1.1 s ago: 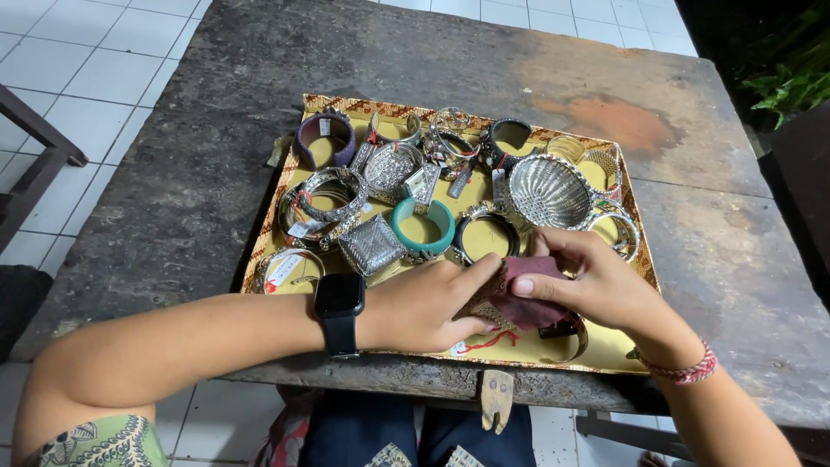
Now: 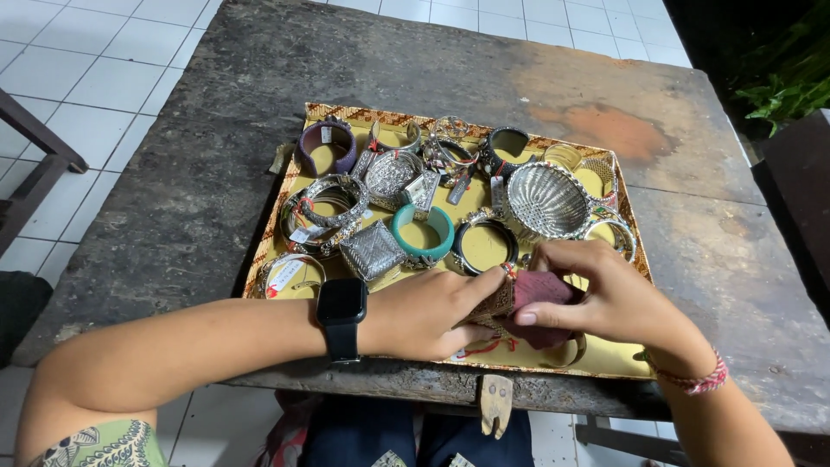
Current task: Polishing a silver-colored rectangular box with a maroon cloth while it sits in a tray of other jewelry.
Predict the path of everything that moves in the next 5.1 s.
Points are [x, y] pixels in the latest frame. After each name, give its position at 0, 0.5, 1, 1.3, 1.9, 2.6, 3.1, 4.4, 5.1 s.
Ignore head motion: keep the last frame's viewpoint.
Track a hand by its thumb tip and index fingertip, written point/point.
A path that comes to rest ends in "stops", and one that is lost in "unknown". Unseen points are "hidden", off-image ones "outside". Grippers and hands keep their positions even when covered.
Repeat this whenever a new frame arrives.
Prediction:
maroon polishing cloth: [541, 305] [511, 280] [511, 252] [510, 265] [515, 253] [520, 252] [528, 263] [515, 266] [527, 277]
woven silver rectangular box: [497, 304] [490, 297] [484, 289] [482, 288] [483, 285] [484, 285] [486, 286] [488, 296] [492, 303]
left hand: [481, 331]/[501, 284] [484, 319]/[474, 280] [488, 300]/[484, 260] [489, 297]/[480, 231] [489, 299]/[480, 224] [490, 303]/[484, 223] [489, 306]/[489, 226] [498, 316]/[504, 230] [487, 319]/[510, 251]
right hand: [517, 319]/[561, 296] [498, 311]/[539, 281] [513, 252]/[523, 263] [499, 277]/[500, 228] [511, 256]/[501, 229] [511, 258]/[503, 235] [513, 272]/[501, 236] [496, 283]/[524, 276] [514, 278]/[515, 299]

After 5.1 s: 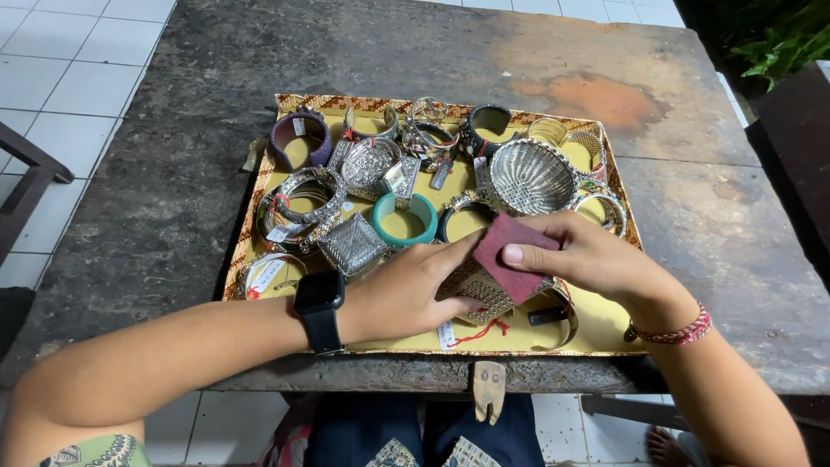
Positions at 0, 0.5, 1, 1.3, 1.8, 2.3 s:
maroon polishing cloth: [515, 257] [521, 272] [520, 273] [535, 274] [493, 250] [500, 256]
left hand: [476, 302]/[496, 231] [468, 310]/[500, 246] [470, 307]/[504, 245] [461, 300]/[505, 232] [473, 300]/[493, 197] [479, 301]/[505, 201]
right hand: [500, 259]/[504, 280] [504, 275]/[506, 284] [500, 280]/[510, 288] [518, 292]/[534, 290] [481, 272]/[483, 218] [482, 276]/[485, 225]

